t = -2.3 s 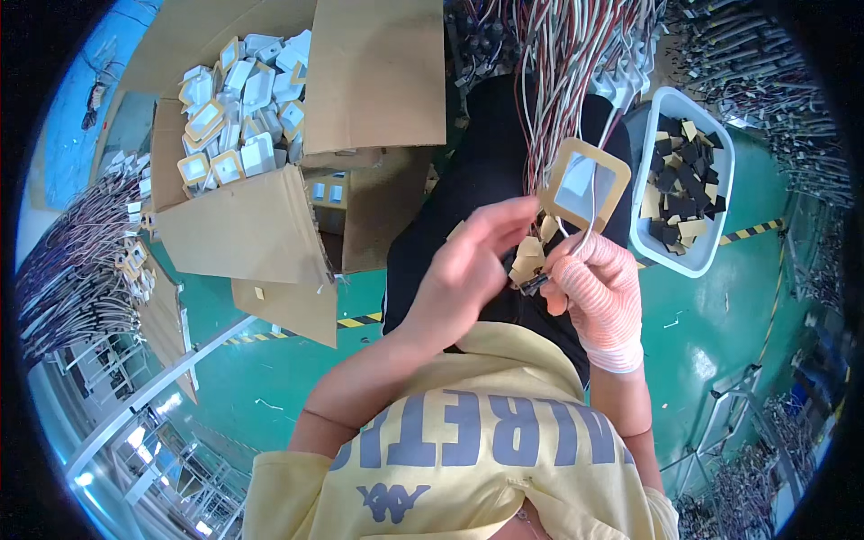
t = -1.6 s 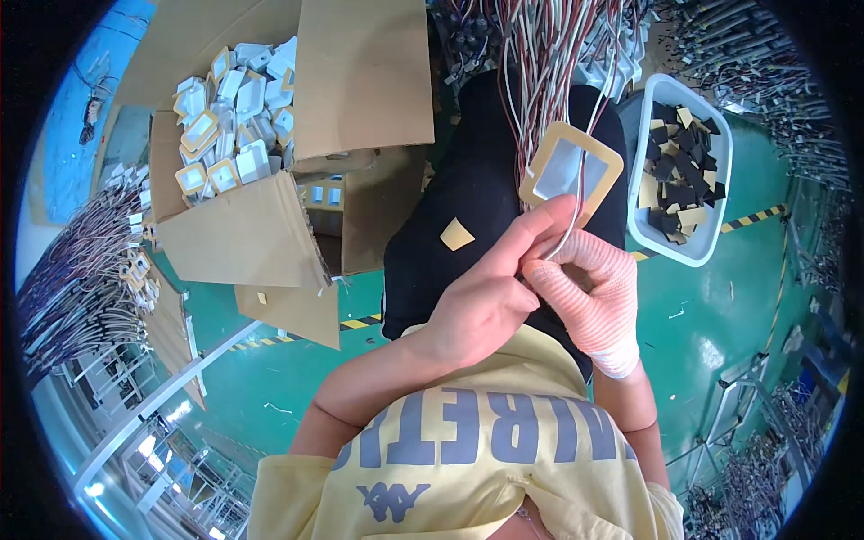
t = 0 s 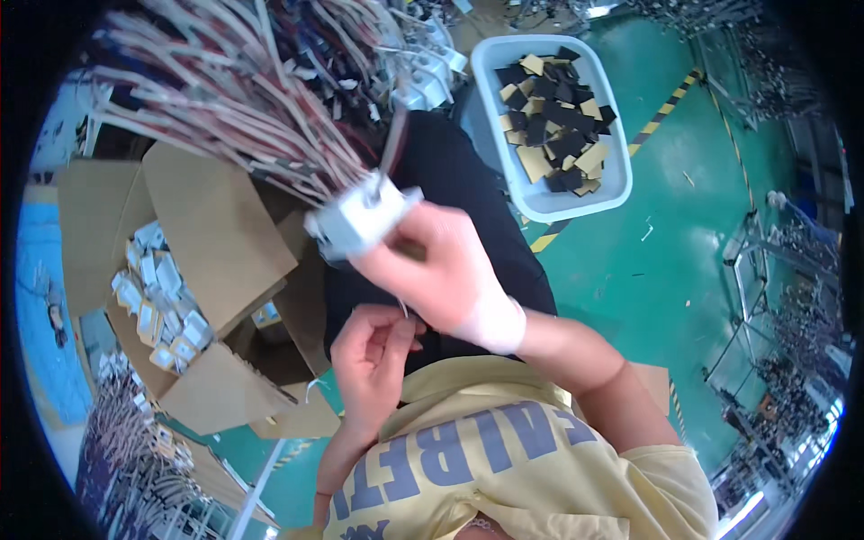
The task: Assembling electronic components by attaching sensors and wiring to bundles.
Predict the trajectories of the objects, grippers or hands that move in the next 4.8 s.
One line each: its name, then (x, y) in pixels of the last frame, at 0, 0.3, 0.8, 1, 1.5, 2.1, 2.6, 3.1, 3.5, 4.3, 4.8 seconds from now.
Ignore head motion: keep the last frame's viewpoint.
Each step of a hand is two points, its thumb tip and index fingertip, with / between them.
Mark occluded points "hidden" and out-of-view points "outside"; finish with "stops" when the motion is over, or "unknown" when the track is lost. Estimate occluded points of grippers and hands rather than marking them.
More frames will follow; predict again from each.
white plastic housing with tan rim: (362, 216) (377, 179) (382, 165) (380, 172) (387, 179) (361, 207) (390, 206) (374, 192) (361, 198) (366, 204) (387, 212)
red and white wire with black connector: (394, 142) (328, 239) (390, 240) (396, 246) (408, 260) (397, 276) (429, 281) (389, 262) (374, 269) (386, 270) (401, 272)
black foam pad: hidden hidden hidden (578, 185) (514, 255) (429, 313) (439, 291) (475, 268) (393, 289) (397, 308) (407, 313)
gray tape roll: hidden hidden hidden hidden (554, 281) hidden hidden (501, 304) (435, 315) (427, 334) hidden
white twist tie: hidden hidden hidden hidden hidden (394, 259) (368, 238) hidden hidden hidden hidden
left hand: (406, 323)/(405, 324) (306, 324)/(319, 321) (390, 302)/(399, 307) (400, 304)/(411, 309) (421, 313)/(439, 297) (407, 335)/(430, 306) (442, 340)/(444, 332) (397, 311)/(402, 305) (385, 326)/(358, 311) (404, 331)/(405, 318) (408, 339)/(413, 327)
right hand: (366, 247)/(366, 241) (450, 213)/(441, 209) (584, 186)/(574, 174) (586, 189)/(580, 178) (531, 238)/(525, 250) (451, 340)/(450, 331) (443, 313)/(444, 312) (500, 251)/(474, 264) (410, 279)/(412, 290) (401, 296)/(403, 297) (405, 313)/(411, 318)

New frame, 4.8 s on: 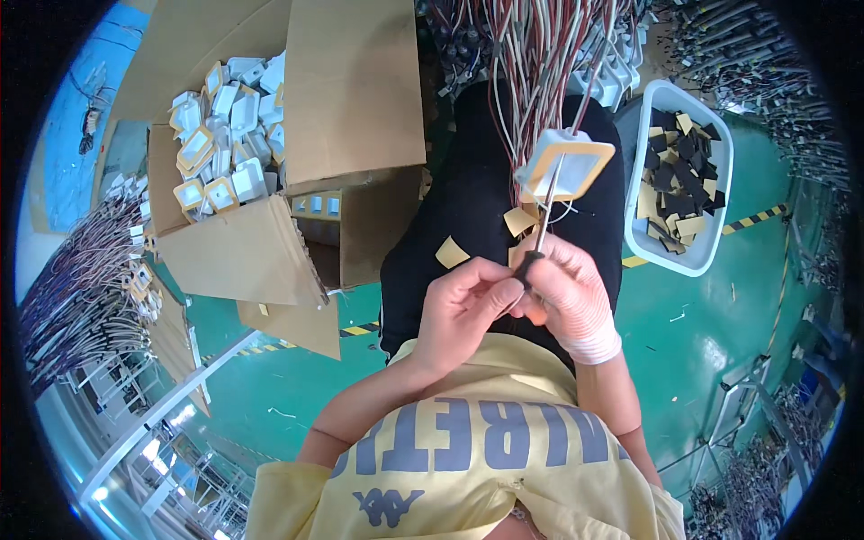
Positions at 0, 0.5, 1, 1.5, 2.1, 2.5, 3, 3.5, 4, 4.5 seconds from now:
white plastic housing with tan rim: (563, 167) (584, 195) (621, 205) (588, 181) (574, 178) (584, 177) (570, 188) (566, 302) (534, 341) (534, 356)
red and white wire with black connector: (544, 227) (578, 257) (559, 345) (596, 246) (577, 242) (580, 235) (561, 254) (580, 204) (599, 226) (637, 238)
black foam pad: (528, 267) (555, 307) (568, 306) (580, 304) (560, 296) (563, 293) (542, 308) (556, 309) (550, 320) (543, 332)
white twist tie: hidden (567, 249) (466, 217) (376, 269) (335, 295) stops
left hand: (515, 293)/(520, 283) (540, 209)/(548, 185) (452, 198)/(462, 209) (358, 249)/(342, 243) (361, 280)/(359, 266) (392, 307)/(382, 289) (470, 296)/(439, 220) (545, 282)/(577, 247) (515, 342)/(554, 314) (501, 343)/(553, 321)
right hand: (531, 265)/(530, 274) (554, 309)/(549, 309) (606, 329)/(600, 327) (578, 312)/(575, 297) (565, 302)/(560, 293) (565, 292)/(558, 291) (541, 318)/(537, 313) (568, 337)/(575, 329) (557, 314)/(556, 322) (578, 305)/(574, 320)

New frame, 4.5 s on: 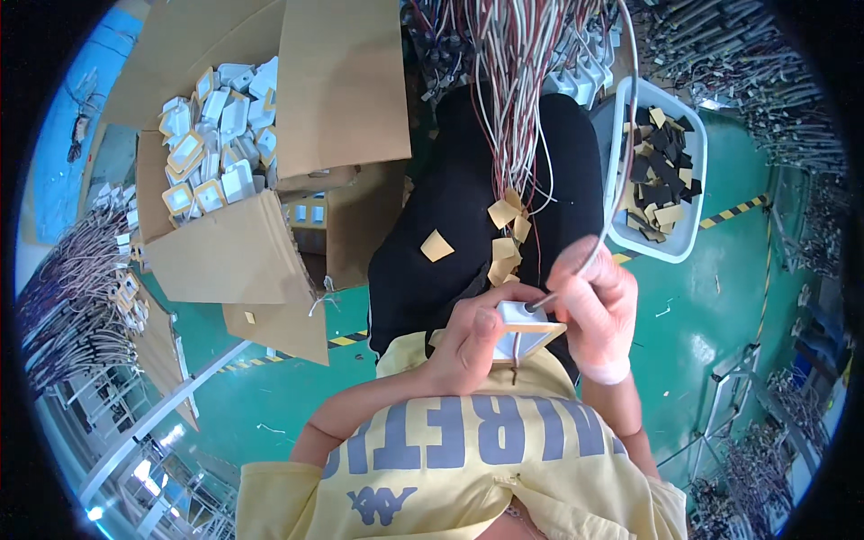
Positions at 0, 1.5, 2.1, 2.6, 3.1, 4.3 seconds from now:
white plastic housing with tan rim: (524, 332) (525, 330) (523, 316) (495, 240) (484, 231) (516, 271)
red and white wire with black connector: (614, 209) (588, 209) (578, 202) (507, 264) (495, 254) (536, 182)
black foam pad: (531, 308) (533, 307) (508, 241) (486, 189) (466, 182) (523, 247)
left hand: (490, 315)/(540, 301) (475, 311)/(538, 307) (491, 307)/(529, 297) (396, 191)/(508, 193) (382, 195)/(488, 186) (554, 296)/(551, 261)
right hand: (563, 278)/(561, 294) (535, 290)/(538, 299) (528, 299)/(523, 292) (536, 286)/(513, 286) (502, 293)/(488, 303) (630, 266)/(546, 236)

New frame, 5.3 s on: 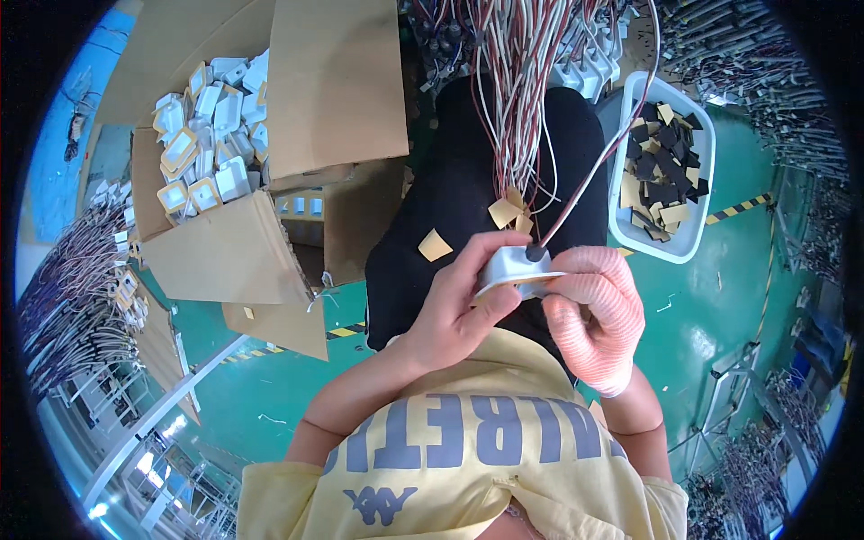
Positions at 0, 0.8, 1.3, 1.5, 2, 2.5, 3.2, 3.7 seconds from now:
white plastic housing with tan rim: (516, 273) (524, 316) (527, 328) (517, 326) (510, 309) (511, 293) (505, 294) (516, 323)
red and white wire with black connector: (581, 192) (630, 220) (644, 214) (617, 205) (622, 186) (599, 181) (600, 191) (628, 210)
black foam pad: (536, 251) (550, 296) (545, 296) (543, 295) (538, 289) (535, 284) (531, 276) hidden
gray tape roll: (533, 289) (567, 295) (591, 300) (581, 287) (584, 318) (511, 233) (567, 296) (542, 279)
left hand: (534, 313)/(521, 234) (543, 339)/(531, 267) (538, 332)/(544, 292) (533, 332)/(528, 289) (517, 325)/(490, 278) (508, 300)/(489, 271) (524, 316)/(505, 257) (535, 339)/(530, 308)
right hand: (553, 301)/(559, 292) (558, 293)/(563, 293) (591, 357)/(536, 292) (581, 327)/(550, 254) (575, 356)/(558, 305) (642, 277)/(531, 283) (569, 307)/(584, 287) (561, 306)/(545, 273)

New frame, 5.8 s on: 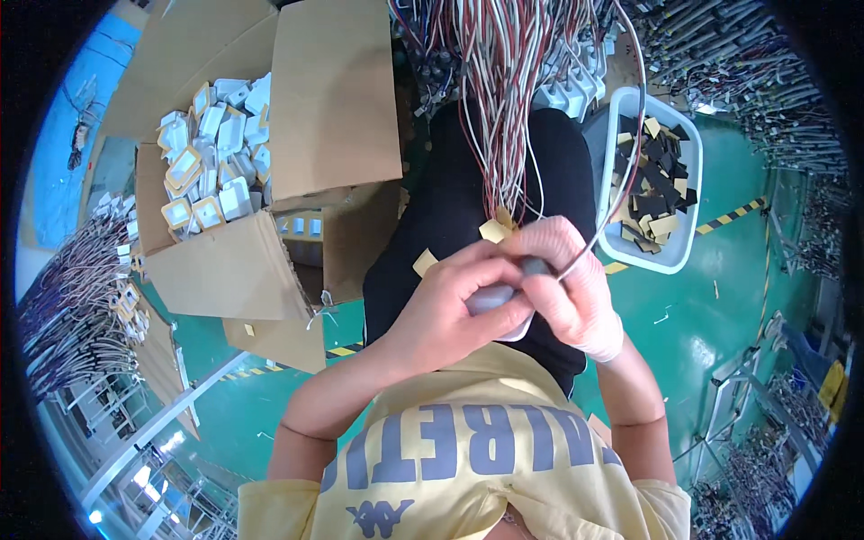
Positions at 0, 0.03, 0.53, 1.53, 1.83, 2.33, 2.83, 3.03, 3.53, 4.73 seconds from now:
white plastic housing with tan rim: (494, 302) (494, 300) (517, 303) hidden hidden hidden hidden hidden hidden hidden
red and white wire with black connector: (610, 216) (610, 215) (615, 203) (662, 26) hidden hidden hidden hidden hidden hidden
red and white wire with black connector: hidden hidden hidden hidden hidden (588, 131) (556, 212) (585, 219) (601, 234) (650, 218)
white plastic housing with tan rim: hidden hidden hidden hidden hidden hidden hidden (216, 206) (237, 201) (481, 271)
left hand: (526, 308)/(523, 287) (525, 308)/(521, 288) (514, 270)/(514, 260) (536, 149)/(452, 80) (532, 132)/(481, 81) (529, 266)/(557, 261) (471, 291)/(489, 316) (495, 299)/(511, 331) (248, 187)/(224, 188) (535, 289)/(500, 226)
right hand: (530, 275)/(536, 228) (523, 281)/(529, 242) (541, 289)/(547, 278) (726, 86)/(729, 67) (578, 66)/(577, 31) (571, 219)/(569, 217) (516, 270)/(502, 259) (501, 283)/(496, 289) (532, 349)/(531, 346) (533, 263)/(531, 250)

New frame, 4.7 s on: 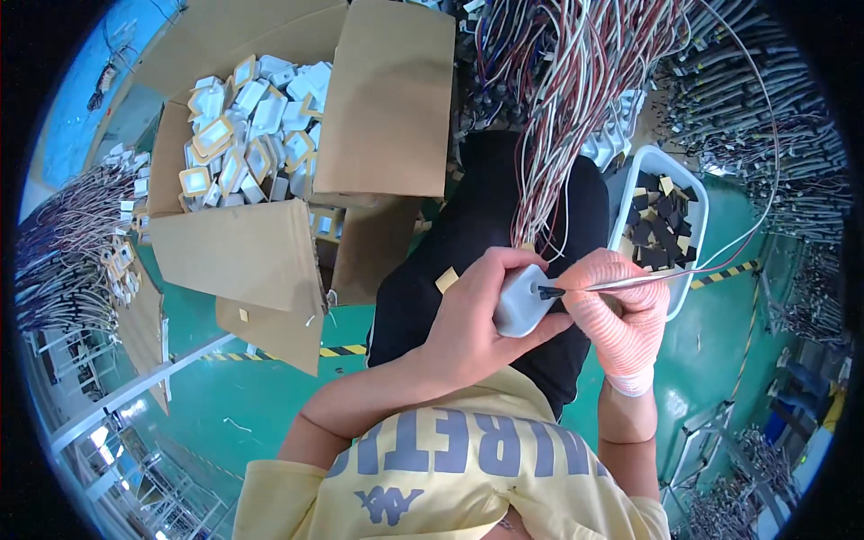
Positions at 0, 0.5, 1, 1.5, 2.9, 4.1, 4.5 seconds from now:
gray tape roll: hidden hidden hidden hidden (566, 326) (556, 311) hidden
red and white wire with black connector: (668, 275) (660, 278) (684, 315) (656, 283) (576, 267) (574, 257) (577, 266)
white plastic housing with tan rim: (522, 300) (523, 304) (528, 328) (527, 314) (619, 241) (605, 232) (614, 236)
left hand: (556, 322)/(537, 262) (564, 338)/(542, 267) (561, 359)/(551, 301) (560, 338)/(551, 317) (538, 337)/(538, 287) (504, 310)/(507, 296) (505, 312)/(509, 292)
right hand: (566, 299)/(567, 288) (567, 303)/(570, 294) (575, 321)/(575, 307) (561, 306)/(558, 290) (563, 295)/(552, 293) (555, 277)/(542, 278) (552, 282)/(545, 285)

